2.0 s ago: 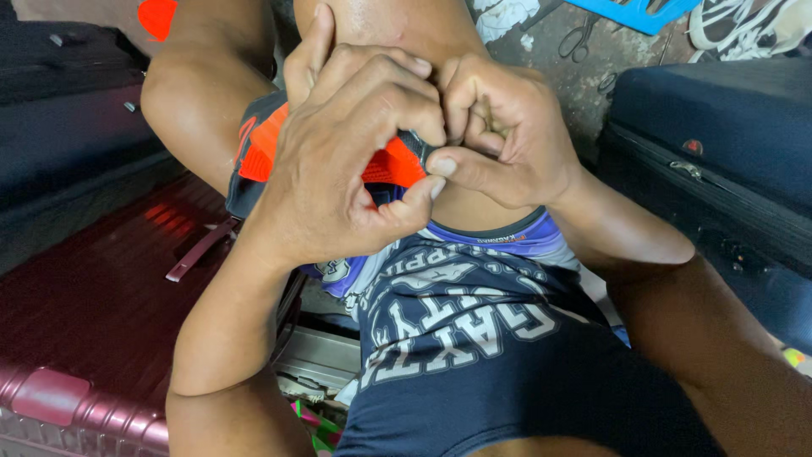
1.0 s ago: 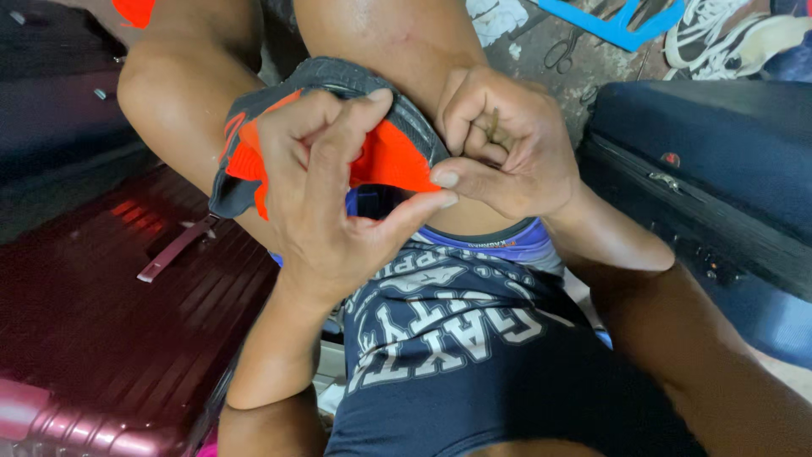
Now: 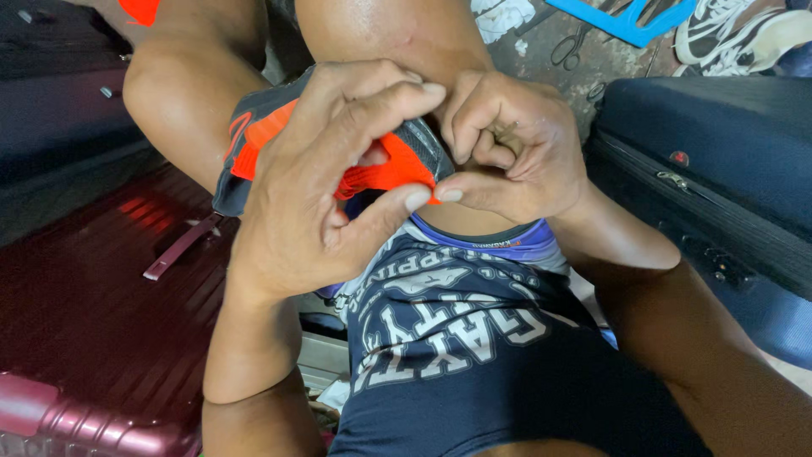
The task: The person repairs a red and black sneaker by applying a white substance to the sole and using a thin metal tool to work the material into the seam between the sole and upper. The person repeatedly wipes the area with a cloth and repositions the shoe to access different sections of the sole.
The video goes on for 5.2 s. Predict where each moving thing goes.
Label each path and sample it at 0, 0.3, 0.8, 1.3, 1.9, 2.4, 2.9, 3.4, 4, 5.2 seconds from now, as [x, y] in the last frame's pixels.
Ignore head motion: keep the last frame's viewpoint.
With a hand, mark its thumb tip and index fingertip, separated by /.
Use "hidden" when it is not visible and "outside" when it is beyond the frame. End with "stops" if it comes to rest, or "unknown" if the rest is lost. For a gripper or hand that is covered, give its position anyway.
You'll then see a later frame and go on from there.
red and black sneaker: [336, 146] [335, 151] [340, 137] [366, 151] [376, 135] [377, 119] [372, 137] [381, 123] [365, 125] [273, 183]
small white cloth wad: hidden hidden hidden [548, 29] [518, 12] outside outside outside outside [428, 175]
left hand: [429, 189]/[420, 99] [411, 187]/[399, 67] [413, 174]/[387, 66] [394, 194]/[345, 113] [407, 210]/[374, 118] [435, 182]/[401, 108] [441, 175]/[401, 117] [436, 178]/[394, 111] [442, 175]/[398, 112] [395, 192]/[350, 120]
right hand: [436, 195]/[467, 154] [432, 198]/[467, 159] [467, 180]/[494, 142] unknown

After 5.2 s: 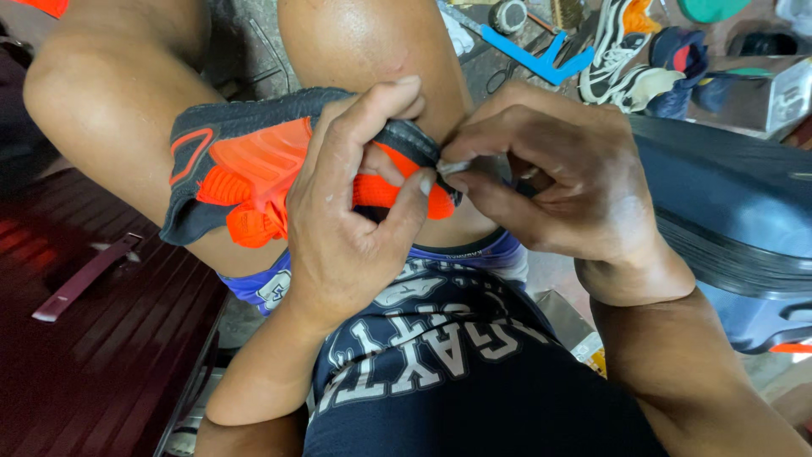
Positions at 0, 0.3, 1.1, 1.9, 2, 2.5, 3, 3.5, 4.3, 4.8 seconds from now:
red and black sneaker: [298, 165] [282, 179] [253, 197] [252, 193] [257, 192] [257, 186] [262, 186] [260, 187] [261, 187] [301, 185]
thin brass-colored stick tool: hidden hidden [453, 214] [454, 223] [454, 225] [455, 231] [455, 205] [458, 217] [461, 212] [536, 137]
small white cloth wad: [453, 166] [384, 220] hidden [190, 368] [180, 355] [235, 286] [272, 262] [300, 242] hidden hidden
left hand: [421, 181]/[403, 99] [416, 187]/[389, 95] [394, 190]/[354, 118] [391, 171]/[348, 113] [395, 171]/[354, 109] [392, 167]/[353, 107] [392, 165]/[358, 108] [389, 167]/[357, 107] [384, 164]/[348, 108] [410, 176]/[389, 114]
right hand: [458, 179]/[457, 156] [435, 185]/[431, 162] [411, 179]/[401, 177] [421, 178]/[428, 171] [415, 168]/[424, 164] [439, 188]/[405, 176] [426, 176]/[431, 174] [425, 176]/[414, 170] [434, 175]/[427, 178] [540, 73]/[572, 101]

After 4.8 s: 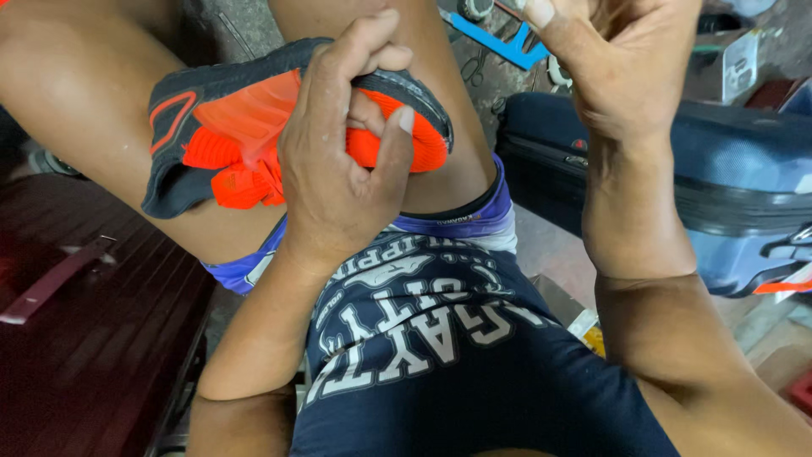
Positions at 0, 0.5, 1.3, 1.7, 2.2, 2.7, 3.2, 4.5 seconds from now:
red and black sneaker: [289, 124] [346, 112] [291, 94] [239, 74] [171, 70] [211, 111] [211, 117] [195, 133]
thin brass-colored stick tool: [526, 74] [571, 28] [478, 73] [453, 90] [424, 109] [397, 127] [394, 135] [439, 162]
small white cloth wad: hidden [535, 14] [401, 192] hidden hidden hidden hidden hidden
left hand: [402, 116]/[378, 32] [425, 142]/[430, 44] [375, 162]/[352, 110] [240, 152]/[206, 74] [178, 201]/[151, 121] [281, 215]/[233, 196] [274, 216]/[241, 202] [315, 190]/[233, 163]
right hand: [527, 1]/[560, 28] [544, 16]/[549, 23] [446, 87]/[401, 42] [392, 63]/[363, 49] [338, 142]/[346, 20] [339, 152]/[335, 86] [340, 156]/[332, 84] [377, 170]/[379, 143]

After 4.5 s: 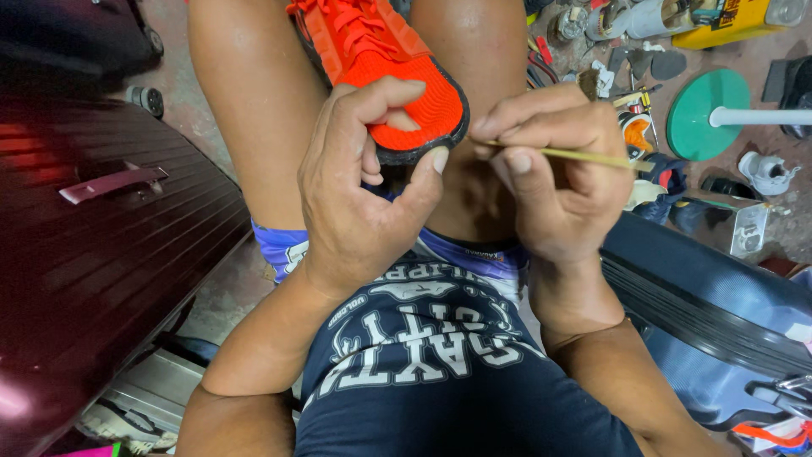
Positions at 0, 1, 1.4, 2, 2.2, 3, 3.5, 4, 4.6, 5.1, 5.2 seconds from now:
red and black sneaker: [387, 70] [388, 74] [385, 75] [378, 74] [376, 75] [379, 70] [391, 67] [401, 69] [409, 70] [418, 66] [417, 68]
thin brass-colored stick tool: [558, 154] [554, 160] [501, 173] [470, 188] [466, 191] [488, 174] [492, 175] [516, 166] [533, 151] [558, 131] [545, 138]
left hand: [436, 154]/[407, 99] [430, 161]/[397, 129] [426, 159]/[397, 126] [428, 154]/[400, 114] [427, 152]/[398, 112] [430, 151]/[401, 110] [434, 153]/[404, 112] [441, 152]/[406, 119] stops
right hand: [508, 144]/[514, 128] [559, 176]/[527, 145] [486, 168]/[489, 148] [437, 179]/[456, 161] [429, 173]/[448, 161] [459, 167]/[483, 151] [469, 166]/[487, 148] [497, 157]/[508, 139] [518, 150]/[516, 129] [539, 134]/[530, 113] [528, 137]/[518, 123]

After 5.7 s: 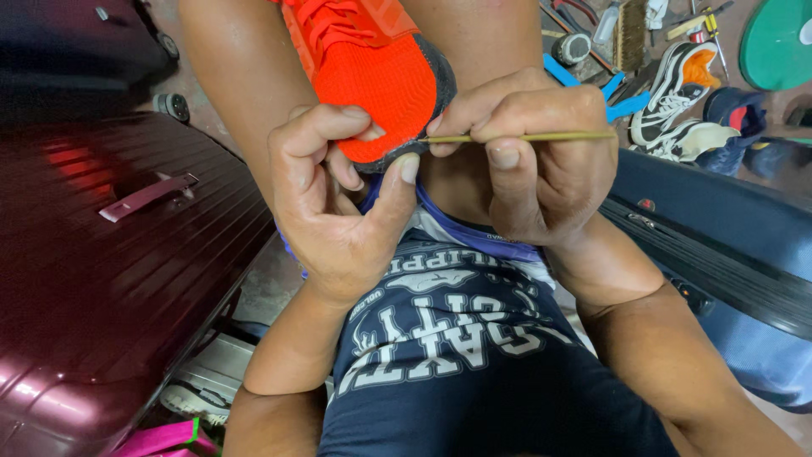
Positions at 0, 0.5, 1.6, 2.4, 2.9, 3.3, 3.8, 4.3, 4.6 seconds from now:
red and black sneaker: [368, 66] [369, 61] [366, 65] [362, 70] [361, 76] [367, 90] [374, 79] [395, 91] [380, 89]
thin brass-colored stick tool: [514, 137] [510, 143] hidden [494, 169] [500, 170] [515, 199] [521, 137] [517, 113] [489, 114]
left hand: [415, 163]/[351, 131] [411, 159]/[346, 127] [411, 154]/[371, 138] [397, 172]/[364, 173] [388, 163]/[336, 127] [382, 169]/[356, 152] [419, 146]/[393, 133] [411, 145]/[410, 102] [397, 144]/[383, 134]
right hand: [497, 136]/[497, 113] [486, 140]/[485, 116] [444, 155]/[440, 118] [411, 163]/[419, 160] [409, 171]/[424, 167] [417, 200]/[439, 187] [452, 148]/[491, 109] [463, 135]/[478, 111] [439, 138]/[453, 119]

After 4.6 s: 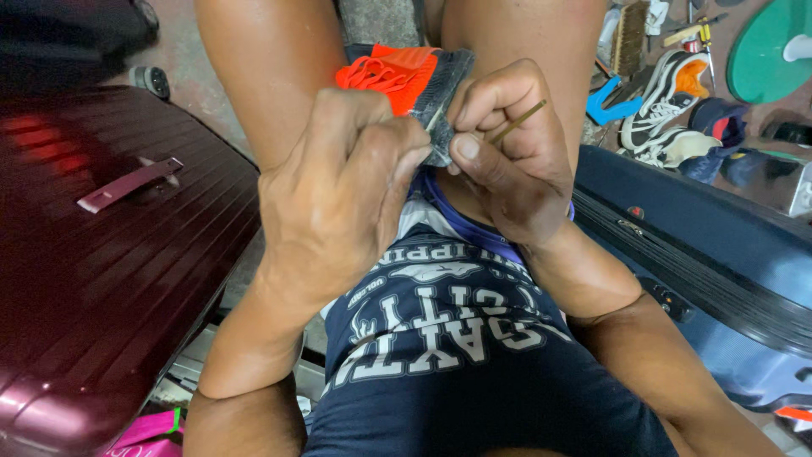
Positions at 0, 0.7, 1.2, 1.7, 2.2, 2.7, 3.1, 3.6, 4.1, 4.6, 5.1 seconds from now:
red and black sneaker: [406, 89] [396, 104] [384, 103] [370, 107] [367, 110] [359, 111] [358, 117] [364, 117] [362, 116] stops
thin brass-colored stick tool: [516, 122] [485, 127] [460, 145] [423, 171] [422, 146] [408, 154] [395, 163] hidden hidden hidden hidden
left hand: [422, 149]/[409, 138] [368, 146]/[348, 136] [398, 178]/[381, 172] [376, 179]/[361, 183] [354, 182]/[340, 186] [339, 184]/[311, 180] [343, 185]/[304, 195] [336, 194]/[304, 207] [338, 198]/[309, 209] [330, 186]/[314, 193] [344, 175]/[325, 163]
right hand: [462, 143]/[477, 124] [441, 146]/[451, 133] [418, 156]/[424, 147] [385, 169]/[391, 161] [379, 170]/[389, 156] [367, 177]/[375, 162] [358, 181]/[361, 169] [357, 187]/[357, 172] [344, 220]/[364, 173] [358, 183]/[364, 172] [362, 178]/[362, 176]

